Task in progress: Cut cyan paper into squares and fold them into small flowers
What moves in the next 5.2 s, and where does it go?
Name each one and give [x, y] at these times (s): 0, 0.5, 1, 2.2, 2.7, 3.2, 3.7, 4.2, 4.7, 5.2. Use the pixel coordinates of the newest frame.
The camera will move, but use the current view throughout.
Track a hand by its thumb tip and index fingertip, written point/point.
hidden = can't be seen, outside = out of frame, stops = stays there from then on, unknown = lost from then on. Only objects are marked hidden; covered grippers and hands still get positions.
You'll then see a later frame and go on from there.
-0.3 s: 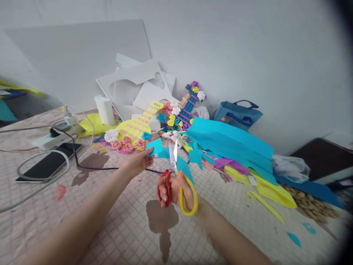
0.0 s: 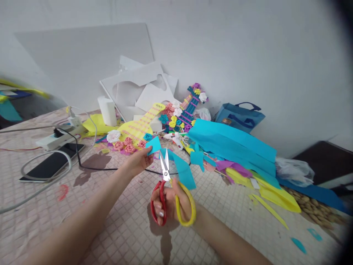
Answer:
scissors with red and yellow handles: [168, 186] [168, 185] [169, 184] [171, 182] [172, 181] stops
left hand: [151, 148]/[151, 149] [152, 149]/[151, 150] [159, 151]/[156, 152] [159, 152]/[157, 152] [161, 154]/[159, 154] stops
right hand: [176, 176]/[155, 201] [176, 175]/[155, 199] [177, 174]/[156, 196] [176, 175]/[164, 194] [178, 171]/[163, 192] [178, 172]/[165, 193] [179, 172]/[164, 193] [179, 171]/[164, 192] [179, 172]/[166, 192] [178, 174]/[167, 191]

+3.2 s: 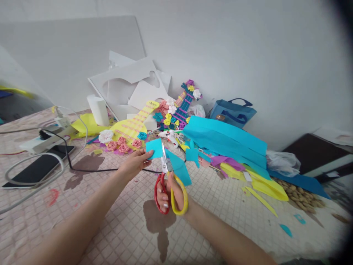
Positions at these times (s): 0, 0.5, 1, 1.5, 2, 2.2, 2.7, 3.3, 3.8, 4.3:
scissors with red and yellow handles: [167, 179] [168, 178] [169, 178] [169, 178] [169, 177] [170, 177] [170, 177] [170, 176] [171, 176] [176, 171]
cyan paper strip: [170, 156] [171, 157] [172, 157] [172, 157] [172, 157] [172, 157] [173, 158] [173, 158] [174, 160] [182, 165]
right hand: [173, 170]/[161, 191] [174, 169]/[159, 191] [174, 169]/[159, 190] [174, 170]/[162, 190] [173, 171]/[163, 189] [175, 170]/[160, 189] [175, 170]/[162, 189] [173, 170]/[165, 187] [173, 170]/[165, 187] [178, 166]/[168, 182]

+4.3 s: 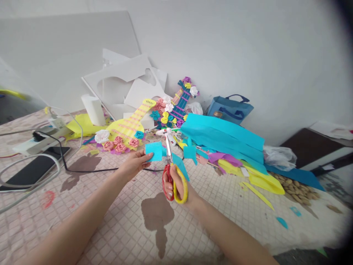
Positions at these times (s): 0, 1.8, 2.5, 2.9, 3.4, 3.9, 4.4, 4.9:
scissors with red and yellow handles: [172, 169] [205, 153] [195, 164] stops
cyan paper strip: [178, 163] [176, 163] [149, 151] [139, 158] [157, 166] [158, 175] [162, 170] [158, 158]
small cyan paper square: [154, 152] [187, 152] stops
left hand: [155, 155]/[154, 155] [166, 153]/[172, 153] [152, 145]/[150, 147] [150, 152]/[155, 152] [159, 163]/[162, 166] [160, 165]/[163, 164] [161, 161]/[160, 152] [157, 157]/[156, 144]
right hand: [174, 164]/[166, 180] [196, 150]/[199, 155] [180, 159]/[172, 155] [173, 147]/[165, 152] [176, 150]/[176, 148] [172, 153]/[165, 155] [166, 164]/[164, 151] [174, 153]/[168, 160]

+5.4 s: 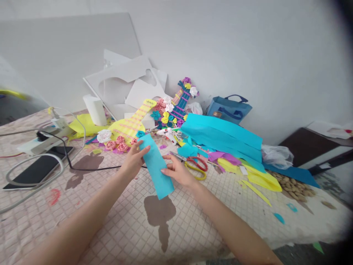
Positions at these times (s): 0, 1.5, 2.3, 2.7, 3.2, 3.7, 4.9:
cyan paper strip: [156, 166] [162, 159] [162, 162] [164, 165] [165, 165] stops
left hand: [151, 147]/[146, 141] [160, 154]/[162, 153] [164, 158]/[165, 155] [166, 160]/[167, 157] [166, 160]/[169, 158] [167, 161]/[169, 161] [163, 157]/[162, 162]
right hand: [161, 170]/[161, 159] [164, 163]/[165, 164] [165, 162]/[169, 156] [170, 157]/[173, 159] stops

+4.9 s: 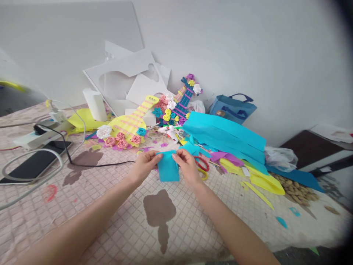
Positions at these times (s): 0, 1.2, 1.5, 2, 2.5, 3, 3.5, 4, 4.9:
cyan paper strip: [168, 166] [170, 168] [171, 170] [164, 173] [161, 165] [159, 159] [163, 167] [167, 175] [168, 172]
left hand: [165, 156]/[163, 161] [165, 156]/[164, 159] [167, 158]/[166, 159] [165, 157]/[161, 161] [156, 149]/[153, 153] [152, 145]/[148, 151] [160, 151]/[155, 157] [166, 160]/[163, 163] [165, 156]/[159, 161]
right hand: [173, 155]/[176, 158] [173, 155]/[176, 158] [173, 156]/[176, 160] [165, 163]/[167, 164] [167, 161]/[168, 162] [167, 160]/[169, 160] [169, 162]/[167, 154] [168, 160]/[171, 163] [174, 155]/[176, 158]

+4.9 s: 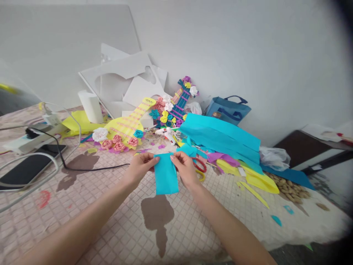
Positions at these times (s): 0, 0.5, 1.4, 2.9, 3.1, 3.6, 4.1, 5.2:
cyan paper strip: [166, 174] [169, 176] [159, 175] [155, 183] [155, 182] [156, 180] [163, 165] [162, 152]
left hand: [162, 158]/[157, 163] [164, 166]/[161, 166] [152, 163]/[147, 168] [156, 170]/[154, 172] [156, 170]/[154, 171] [156, 168]/[154, 170] [159, 151]/[155, 154] [151, 144]/[147, 149]
right hand: [171, 157]/[173, 160] [170, 158]/[173, 161] [163, 177]/[159, 166] [166, 192]/[148, 203] [169, 195]/[150, 205] [167, 193]/[148, 203] [163, 164]/[162, 159] [169, 160]/[169, 159]

